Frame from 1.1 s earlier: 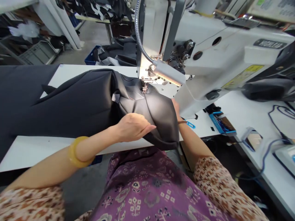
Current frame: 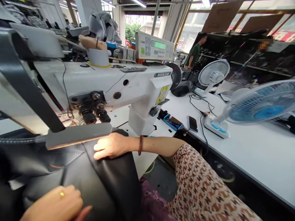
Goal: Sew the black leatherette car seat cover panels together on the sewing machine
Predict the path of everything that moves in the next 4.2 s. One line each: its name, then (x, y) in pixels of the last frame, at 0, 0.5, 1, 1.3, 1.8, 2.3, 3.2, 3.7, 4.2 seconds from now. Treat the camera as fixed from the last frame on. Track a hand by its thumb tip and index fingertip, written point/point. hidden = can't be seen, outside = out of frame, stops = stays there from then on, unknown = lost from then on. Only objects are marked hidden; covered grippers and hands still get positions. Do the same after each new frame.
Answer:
black leatherette car seat cover: (69, 175) outside outside outside outside outside outside outside outside
right hand: (98, 155)/(98, 157) (105, 155)/(102, 163) (103, 145)/(97, 155) (103, 145)/(97, 152) (108, 150)/(101, 163) (108, 154)/(104, 164) (121, 161)/(119, 162) (110, 165)/(117, 164) (127, 158)/(131, 159)

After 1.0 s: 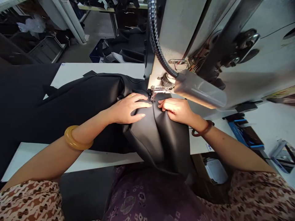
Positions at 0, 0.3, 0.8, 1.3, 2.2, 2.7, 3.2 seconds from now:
left hand: (143, 115)/(150, 107) (142, 112)/(149, 106) (128, 124)/(145, 128) (133, 127)/(148, 126) (137, 113)/(145, 114) (132, 110)/(138, 110) (142, 127)/(153, 126)
right hand: (169, 108)/(161, 113) (168, 107)/(160, 111) (172, 115)/(164, 121) (171, 118)/(164, 123) (183, 132)/(182, 131) (163, 127)/(167, 130) (175, 131)/(178, 134)

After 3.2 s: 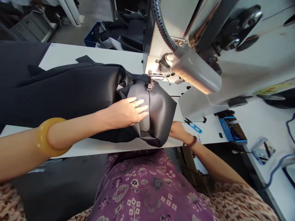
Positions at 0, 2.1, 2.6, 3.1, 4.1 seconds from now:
black leatherette car seat cover: (99, 101) (102, 139) (99, 136) (104, 134) (108, 135)
left hand: (136, 116)/(147, 115) (129, 119)/(125, 108) unknown
right hand: (169, 122)/(171, 126) (163, 116)/(153, 118) (160, 110)/(153, 112) (160, 99)/(153, 104) (164, 123)/(166, 127)

